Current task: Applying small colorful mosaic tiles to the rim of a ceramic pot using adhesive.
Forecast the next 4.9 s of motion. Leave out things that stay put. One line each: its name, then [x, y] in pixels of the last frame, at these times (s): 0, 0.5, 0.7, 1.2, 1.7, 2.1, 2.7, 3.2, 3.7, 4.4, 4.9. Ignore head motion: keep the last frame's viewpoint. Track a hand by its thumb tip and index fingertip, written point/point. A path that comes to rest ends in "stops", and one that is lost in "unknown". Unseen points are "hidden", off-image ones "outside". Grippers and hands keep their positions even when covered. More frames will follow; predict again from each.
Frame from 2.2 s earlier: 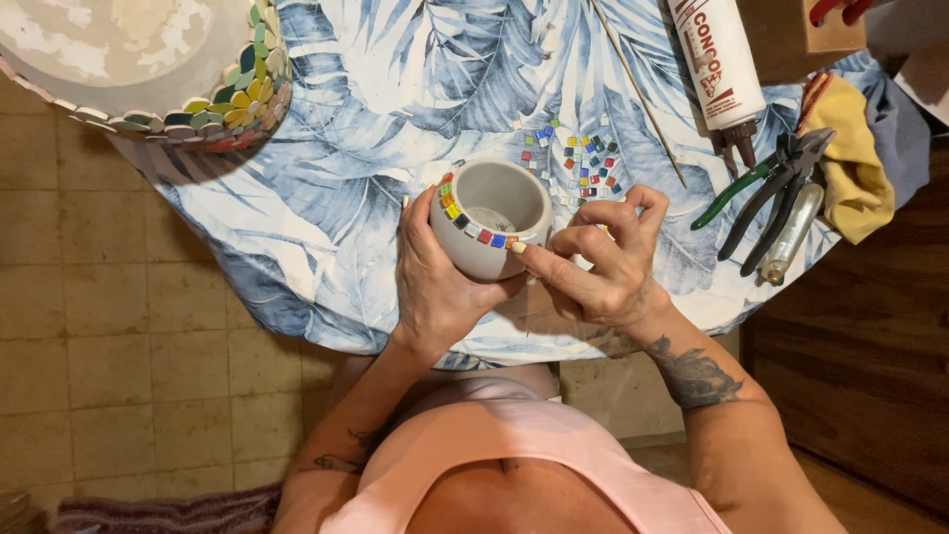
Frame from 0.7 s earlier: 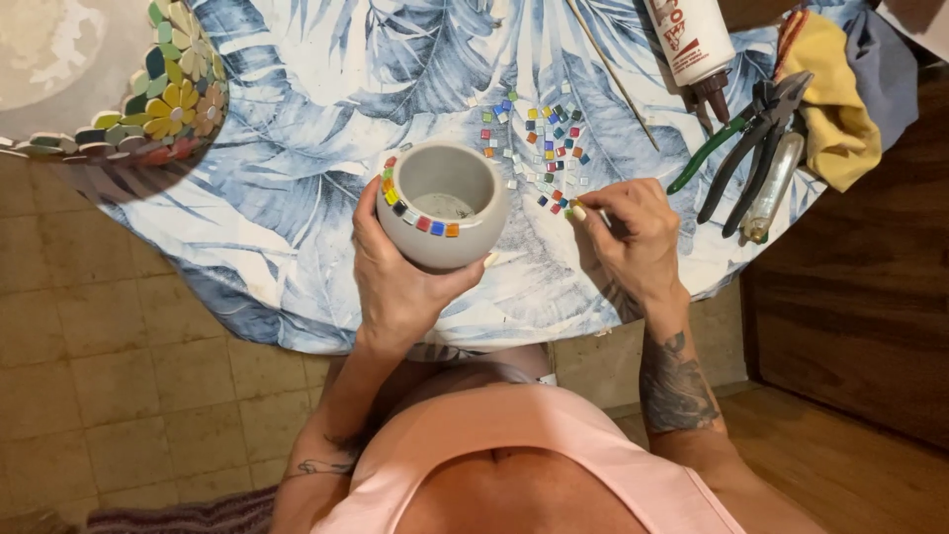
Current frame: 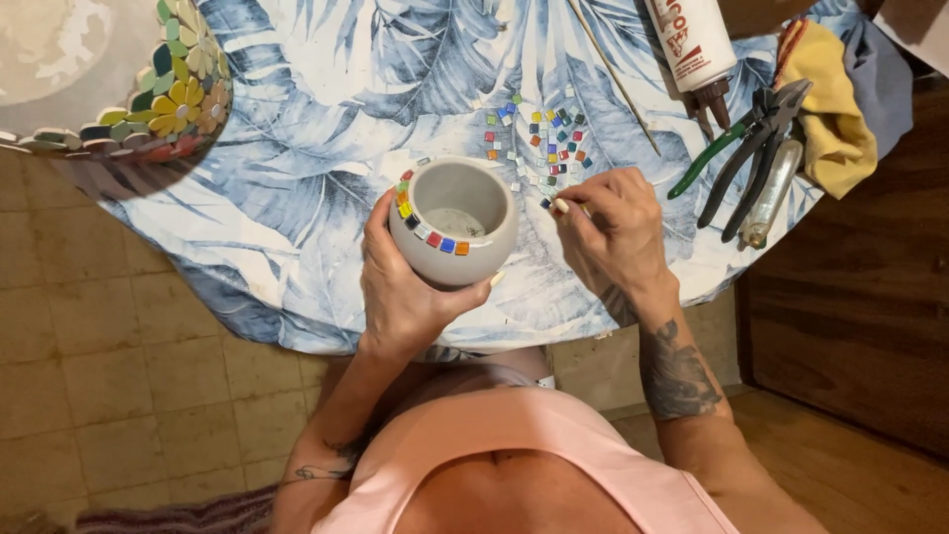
white square mosaic tile: hidden hidden hidden hidden hidden hidden [486, 252] [465, 248] stops
right hand: [565, 203]/[565, 198] [547, 191]/[553, 188] [539, 207]/[549, 205] [560, 198]/[557, 187] [549, 184]/[551, 174] [532, 186]/[540, 181] [492, 257]/[501, 250] [469, 248]/[474, 234] [471, 246]/[473, 239] stops

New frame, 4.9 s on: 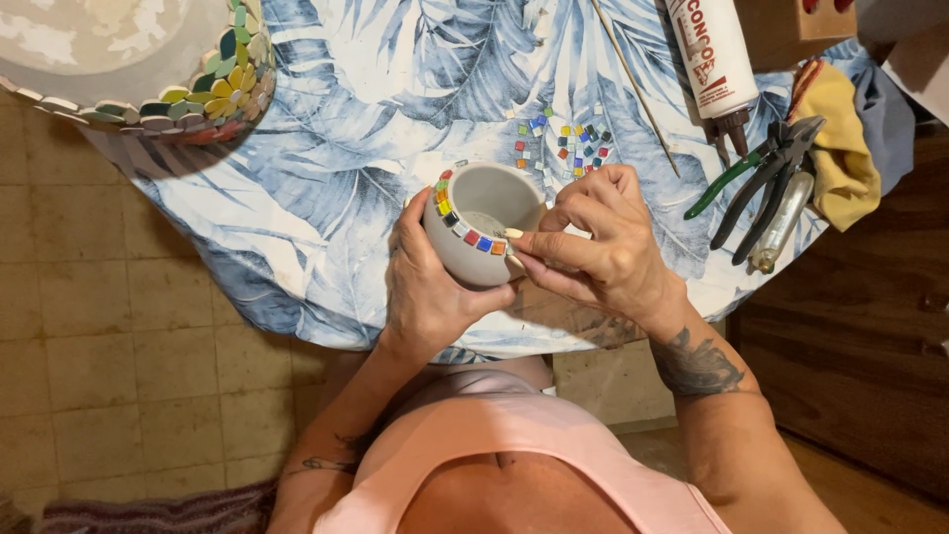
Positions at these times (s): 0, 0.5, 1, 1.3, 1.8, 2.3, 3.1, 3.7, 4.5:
right hand: [516, 248]/[522, 244] [519, 248]/[523, 244] [556, 268]/[546, 259] [546, 269]/[532, 269] [545, 266]/[530, 266] [533, 267]/[530, 248] [519, 251]/[520, 241] [521, 251]/[518, 241] [524, 252]/[529, 239]

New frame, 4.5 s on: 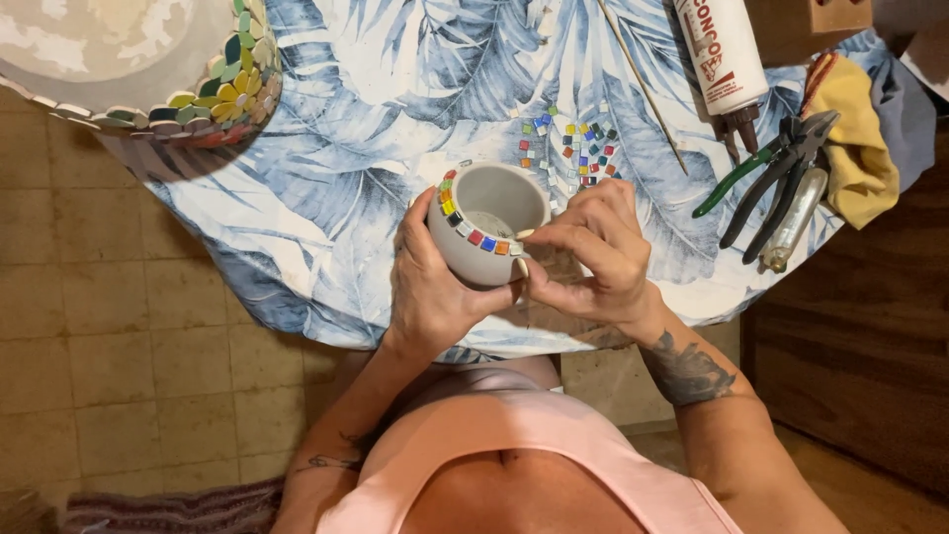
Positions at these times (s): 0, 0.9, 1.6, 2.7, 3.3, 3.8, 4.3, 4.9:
right hand: [524, 252]/[529, 239] [535, 269]/[541, 259] [531, 268]/[529, 264] [522, 256]/[518, 235] [521, 255]/[517, 237] [531, 263]/[533, 227] [539, 274]/[538, 261] [539, 269]/[534, 259]

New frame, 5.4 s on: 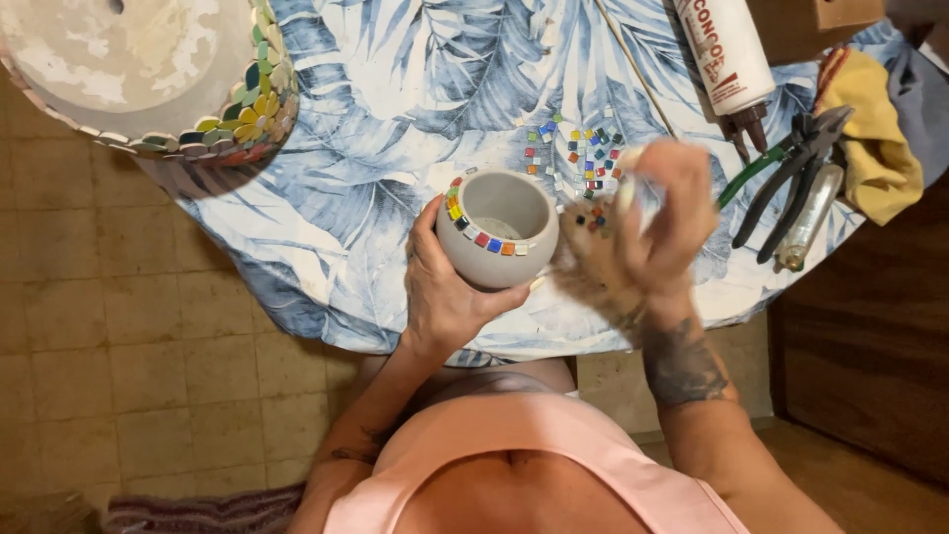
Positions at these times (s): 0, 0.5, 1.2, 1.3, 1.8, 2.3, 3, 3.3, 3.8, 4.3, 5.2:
long wooden skewer: [641, 80] [635, 69] [809, 285] [773, 314] [736, 330] [732, 338] [731, 348] [730, 351] [730, 359] [743, 365] [619, 87]
right hand: [635, 188]/[623, 168] [686, 143]/[696, 147] [655, 271]/[610, 254] [622, 284]/[591, 266] [563, 278]/[547, 263] [549, 278]/[539, 262] [543, 278]/[538, 262] [542, 277]/[534, 261] [538, 279]/[533, 263] [546, 271]/[539, 257] [525, 252]/[530, 230]

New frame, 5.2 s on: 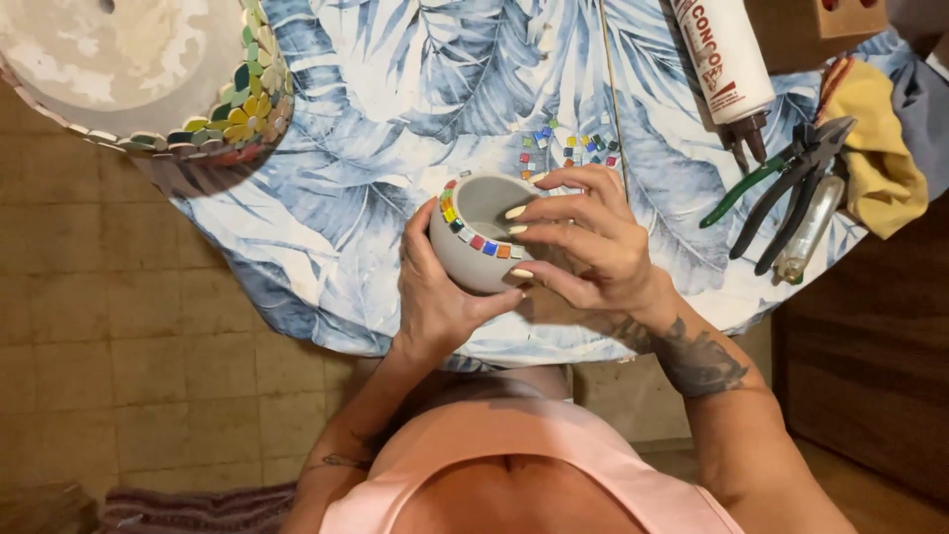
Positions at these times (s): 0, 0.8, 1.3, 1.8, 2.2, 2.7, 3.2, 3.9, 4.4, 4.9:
right hand: [512, 259]/[518, 237] [514, 253]/[519, 247] [546, 273]/[535, 267] [538, 270]/[529, 264] [575, 238]/[570, 233] [678, 145]/[646, 166] [678, 166]/[684, 151] [571, 222]/[582, 210] [558, 208]/[567, 218] [629, 175]/[621, 177]

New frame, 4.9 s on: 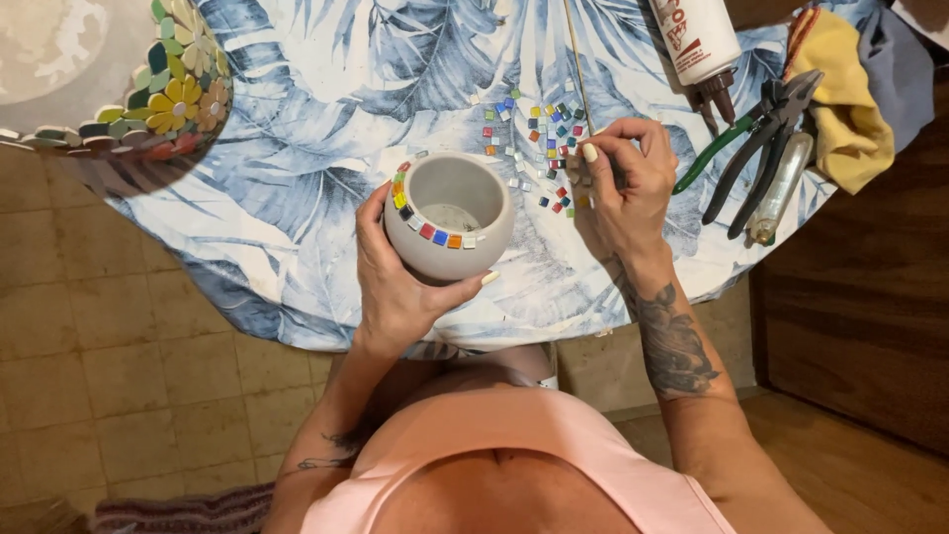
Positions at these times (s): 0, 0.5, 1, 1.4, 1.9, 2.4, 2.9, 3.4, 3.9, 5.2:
light green square mosaic tile: [569, 214] [569, 214] [569, 214] [511, 249] [468, 238] stops
right hand: [592, 144]/[584, 146] [605, 175]/[605, 167] [569, 214]/[577, 208] [506, 254]/[522, 244] [462, 243]/[476, 222] [462, 240]/[471, 232] [463, 240]/[468, 229] [462, 242]/[469, 228] [502, 261]/[490, 255] [474, 242]/[475, 232]

